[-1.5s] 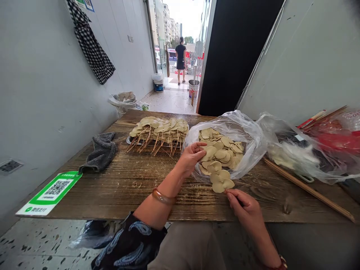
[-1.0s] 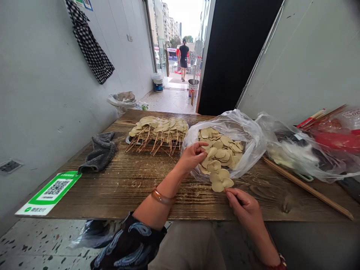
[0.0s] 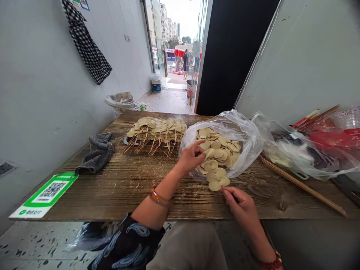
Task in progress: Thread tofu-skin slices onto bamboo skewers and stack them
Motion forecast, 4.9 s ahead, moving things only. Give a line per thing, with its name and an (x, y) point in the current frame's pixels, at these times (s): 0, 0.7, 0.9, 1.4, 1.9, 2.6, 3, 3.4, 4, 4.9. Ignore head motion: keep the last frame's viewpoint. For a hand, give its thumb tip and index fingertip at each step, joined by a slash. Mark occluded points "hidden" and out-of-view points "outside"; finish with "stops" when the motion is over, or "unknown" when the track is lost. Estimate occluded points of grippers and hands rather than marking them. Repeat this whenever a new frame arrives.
bamboo skewer loaded with tofu-skin slices: (217, 178) (218, 176) (219, 174) (212, 171) (210, 169) (211, 169) (218, 167) (216, 164) (213, 164) (210, 166)
tofu-skin slice: (205, 146) (206, 148) (210, 152) (206, 151) (206, 149) (207, 155) hidden hidden hidden hidden
left hand: (206, 156)/(206, 142) (210, 156)/(208, 145) (207, 149)/(210, 149) (209, 154)/(206, 152) (207, 151)/(208, 147) (212, 153)/(211, 152) (219, 161)/(221, 160) (220, 160)/(220, 157) (212, 152)/(213, 150) (210, 154)/(213, 154)
right hand: (225, 192)/(219, 191) (225, 190)/(220, 189) (227, 189)/(220, 187) (219, 185)/(214, 185) (218, 186)/(212, 185) (220, 184)/(214, 184) (223, 182)/(217, 181) (220, 182)/(214, 181) (220, 184)/(215, 181) (218, 186)/(213, 183)

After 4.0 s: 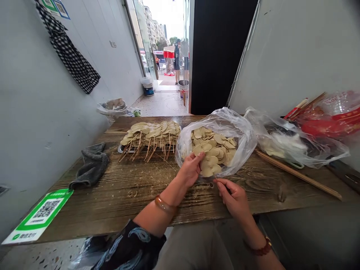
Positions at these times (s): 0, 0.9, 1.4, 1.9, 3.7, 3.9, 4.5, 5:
bamboo skewer loaded with tofu-skin slices: (210, 164) (206, 167) (205, 161) (141, 128) hidden (128, 133) (127, 122) (128, 132)
left hand: (207, 153)/(209, 150) (204, 155)/(208, 154) (192, 148)/(198, 151) (197, 154)/(199, 154) (128, 145)/(130, 144) (128, 146)/(130, 145) (127, 153)/(137, 149) (135, 147)/(138, 148)
right hand: (219, 183)/(213, 181) (216, 186)/(212, 184) (217, 185)/(215, 184) (157, 142)/(161, 145) unknown

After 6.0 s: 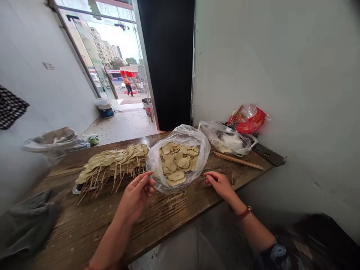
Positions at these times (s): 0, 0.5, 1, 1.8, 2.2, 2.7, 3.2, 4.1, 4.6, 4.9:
bundle of bare bamboo skewers: (239, 160) (242, 159) (242, 165) (221, 188) (219, 185) (238, 165) (239, 166) stops
single bamboo skewer: hidden hidden hidden hidden (204, 187) (156, 163) (161, 164) (182, 187) (187, 185) (188, 184)
left hand: (151, 178)/(152, 174) (180, 171)/(179, 170) (188, 168)/(187, 168) (183, 191)/(183, 195) (171, 184)/(169, 192) (118, 184)/(119, 189) (126, 184)/(126, 189) (175, 180)/(174, 188) (172, 164)/(174, 164) (170, 168)/(172, 163)
right hand: (207, 175)/(203, 175) (231, 160)/(230, 157) (230, 165)/(227, 162) (214, 190)/(208, 186) (211, 187)/(206, 184) (229, 165)/(226, 160) (230, 166)/(224, 161) (197, 196)/(189, 190) (197, 188)/(192, 190) (197, 189)/(192, 190)

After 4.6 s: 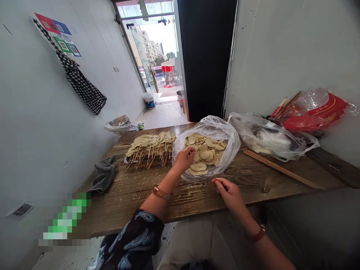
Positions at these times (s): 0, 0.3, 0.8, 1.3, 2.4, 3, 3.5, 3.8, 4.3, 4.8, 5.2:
left hand: (195, 153)/(197, 153) (194, 156)/(196, 152) (193, 157)/(194, 155) (199, 158)/(197, 158) (198, 162)/(198, 159) (198, 163)/(200, 162) (201, 164)/(200, 162) (198, 162)/(198, 161) (199, 164)/(199, 163) stops
right hand: (217, 182)/(212, 182) (217, 182)/(212, 182) (217, 182)/(212, 182) (215, 183)/(210, 177) (209, 184)/(205, 178) (209, 183)/(205, 177) (209, 183)/(205, 176) (209, 183)/(205, 179) stops

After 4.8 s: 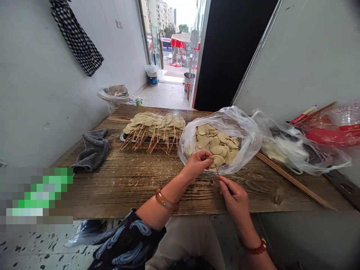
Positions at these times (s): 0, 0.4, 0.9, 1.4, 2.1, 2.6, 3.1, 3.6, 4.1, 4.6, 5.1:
tofu-skin slice: (217, 160) (216, 159) (217, 159) (224, 170) (223, 170) (220, 170) (220, 170) (220, 170) (220, 169) (220, 171) (217, 173)
left hand: (215, 160)/(214, 159) (213, 160)/(214, 160) (212, 161)/(212, 161) (224, 169)/(220, 170) (225, 168)/(218, 172) (202, 144)/(201, 143) (199, 142)/(199, 141) (199, 141)/(199, 140) (199, 142)/(199, 141) (210, 145)/(204, 144) (208, 151)/(205, 149)

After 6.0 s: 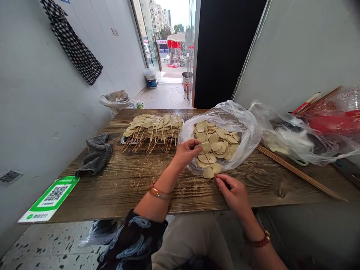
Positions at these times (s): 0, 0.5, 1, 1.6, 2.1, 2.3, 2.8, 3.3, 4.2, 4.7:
tofu-skin slice: (212, 171) (213, 171) (213, 171) (213, 171) (213, 170) (213, 170) (214, 171) (217, 169) (210, 162) (218, 171)
tofu-skin slice: (204, 147) (206, 149) (207, 150) (209, 150) (210, 150) (211, 150) (210, 154) (216, 157) (210, 149) (217, 159)
left hand: (204, 149)/(203, 146) (209, 152)/(208, 151) (206, 151)/(205, 149) (207, 152)/(205, 151) (209, 152)/(207, 151) (209, 151)/(206, 151) (207, 155)/(205, 154) (216, 155)/(215, 156) (211, 152)/(213, 153) (220, 161)/(221, 164)

